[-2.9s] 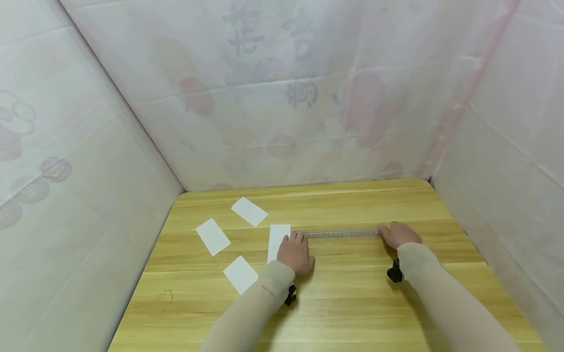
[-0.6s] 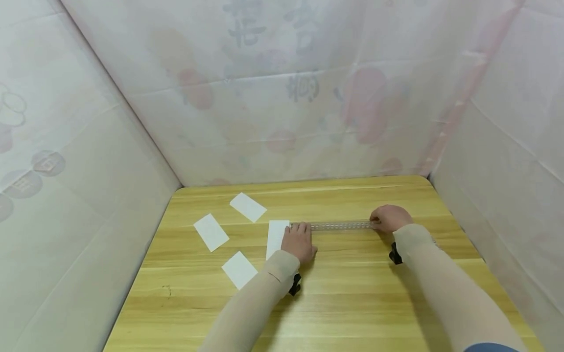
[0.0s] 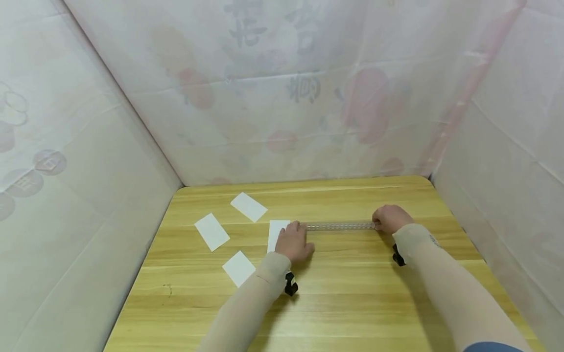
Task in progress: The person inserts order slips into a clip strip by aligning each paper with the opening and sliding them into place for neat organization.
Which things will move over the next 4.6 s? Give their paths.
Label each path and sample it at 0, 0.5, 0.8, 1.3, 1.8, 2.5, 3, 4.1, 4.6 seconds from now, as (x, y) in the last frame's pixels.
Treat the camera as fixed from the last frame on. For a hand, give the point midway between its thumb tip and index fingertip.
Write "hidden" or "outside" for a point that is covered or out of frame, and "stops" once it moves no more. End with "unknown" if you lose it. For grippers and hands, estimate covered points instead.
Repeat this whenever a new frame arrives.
clear clip strip: (337, 226) (337, 226) (338, 226) (337, 226) (336, 227) (327, 227) (319, 228) stops
white paper slip: (275, 236) (275, 236) (281, 239) (278, 238) (277, 237) (272, 238) (266, 240) (279, 248) (280, 249)
left hand: (315, 235) (284, 244) (285, 247) (283, 246) (284, 248) (274, 238) (263, 234) (272, 244) (275, 249)
right hand: (386, 229) (385, 229) (386, 229) (386, 230) (384, 230) (375, 231) (369, 231) (362, 229) (365, 222)

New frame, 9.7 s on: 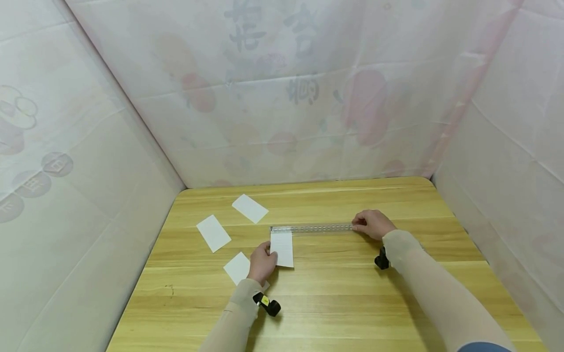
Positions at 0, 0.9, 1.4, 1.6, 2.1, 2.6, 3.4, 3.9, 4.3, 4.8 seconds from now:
white paper slip: (281, 246) (284, 247) (287, 247) (288, 246) (290, 247) (294, 247) (297, 248) (302, 247) stops
left hand: (280, 249) (284, 248) (286, 248) (286, 248) (288, 248) (292, 249) (295, 247) (299, 249) stops

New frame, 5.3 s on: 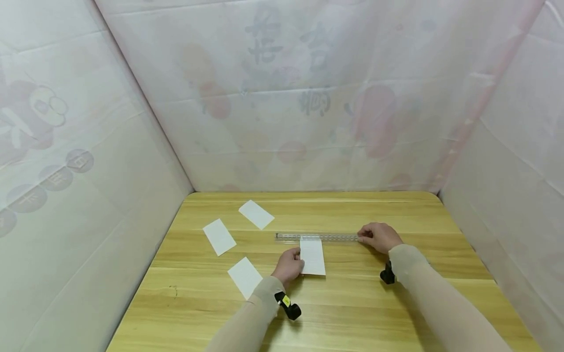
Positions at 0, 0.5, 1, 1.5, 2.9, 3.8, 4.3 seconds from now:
white paper slip: (312, 254) (315, 255) (316, 255) (319, 256) (325, 256) (326, 257) (322, 260)
left hand: (309, 257) (312, 257) (313, 257) (315, 257) (322, 258) (323, 258) (310, 254)

